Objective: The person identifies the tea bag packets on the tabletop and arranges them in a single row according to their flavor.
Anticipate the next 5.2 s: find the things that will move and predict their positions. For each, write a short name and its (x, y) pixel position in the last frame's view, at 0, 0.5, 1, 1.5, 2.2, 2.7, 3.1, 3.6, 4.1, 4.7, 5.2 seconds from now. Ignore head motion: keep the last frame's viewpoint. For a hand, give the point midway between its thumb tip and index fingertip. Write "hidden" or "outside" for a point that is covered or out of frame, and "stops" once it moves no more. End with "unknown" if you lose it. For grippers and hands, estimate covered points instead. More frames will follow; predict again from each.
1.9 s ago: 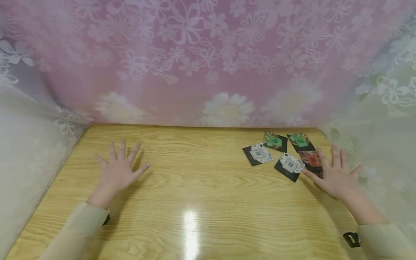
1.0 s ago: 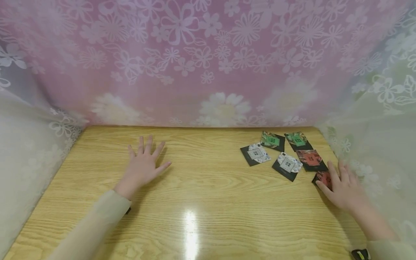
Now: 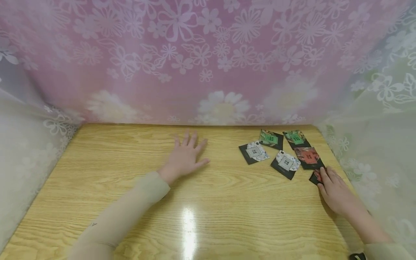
white and black tea bag packet: (254, 152) (254, 152) (254, 152) (255, 152) (241, 150) (221, 148) (193, 145) (163, 144) (147, 147) (133, 150) (131, 151)
left hand: (213, 149) (237, 150) (256, 151) (264, 156) (251, 154) (230, 152) (203, 147) (173, 145) (157, 149) (143, 152) unknown

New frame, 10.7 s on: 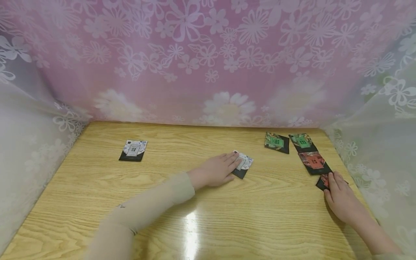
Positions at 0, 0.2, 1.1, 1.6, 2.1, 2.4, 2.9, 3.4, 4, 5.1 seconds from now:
white and black tea bag packet: (239, 164) (228, 163) (183, 156) (170, 154) (168, 153) stops
red and black tea bag packet: (332, 183) (332, 183) (332, 183) (332, 183) (332, 183) (332, 183) (332, 186) (328, 193) (303, 193) (250, 168)
red and black tea bag packet: (315, 163) (315, 163) (315, 163) (315, 163) (315, 163) (315, 163) (315, 163) (311, 168) (298, 167) (298, 167)
left hand: (243, 168) (231, 167) (188, 160) (176, 157) (178, 154) stops

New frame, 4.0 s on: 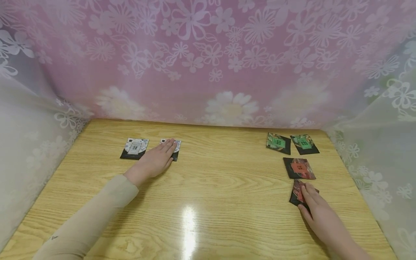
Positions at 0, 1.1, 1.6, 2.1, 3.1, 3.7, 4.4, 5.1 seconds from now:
red and black tea bag packet: (304, 194) (252, 168) (239, 160) (227, 154) (207, 151) (205, 152) stops
right hand: (302, 195) (252, 169) (239, 161) (227, 155) (207, 153) unknown

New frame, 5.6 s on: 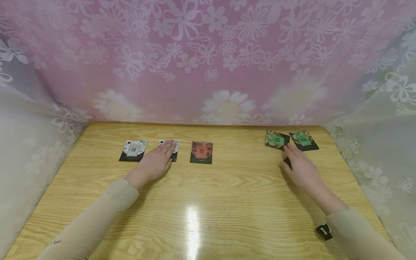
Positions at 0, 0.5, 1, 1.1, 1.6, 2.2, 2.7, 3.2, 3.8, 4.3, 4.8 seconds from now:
red and black tea bag packet: (299, 165) (299, 166) (295, 166) (294, 167) (281, 168) (257, 160) (242, 156) (241, 157) (241, 155) (237, 154) (236, 156)
right hand: (286, 155) (297, 161) (292, 164) (290, 165) (277, 168) (256, 160) (242, 158) (240, 156) (240, 156) (238, 156) (238, 158)

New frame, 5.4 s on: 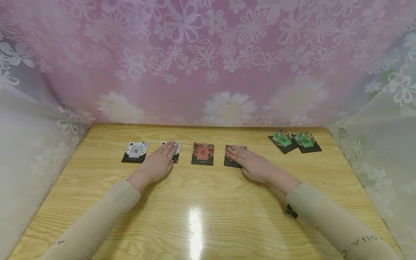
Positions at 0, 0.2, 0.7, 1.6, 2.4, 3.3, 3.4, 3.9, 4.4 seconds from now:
green and black tea bag packet: (284, 142) (284, 142) (284, 142) (284, 142) (284, 142) (283, 142) (283, 142) (277, 145) (269, 152)
right hand: (238, 159) (237, 159) (236, 159) (261, 151) (283, 142) (281, 143) (280, 143) (276, 146) (269, 152)

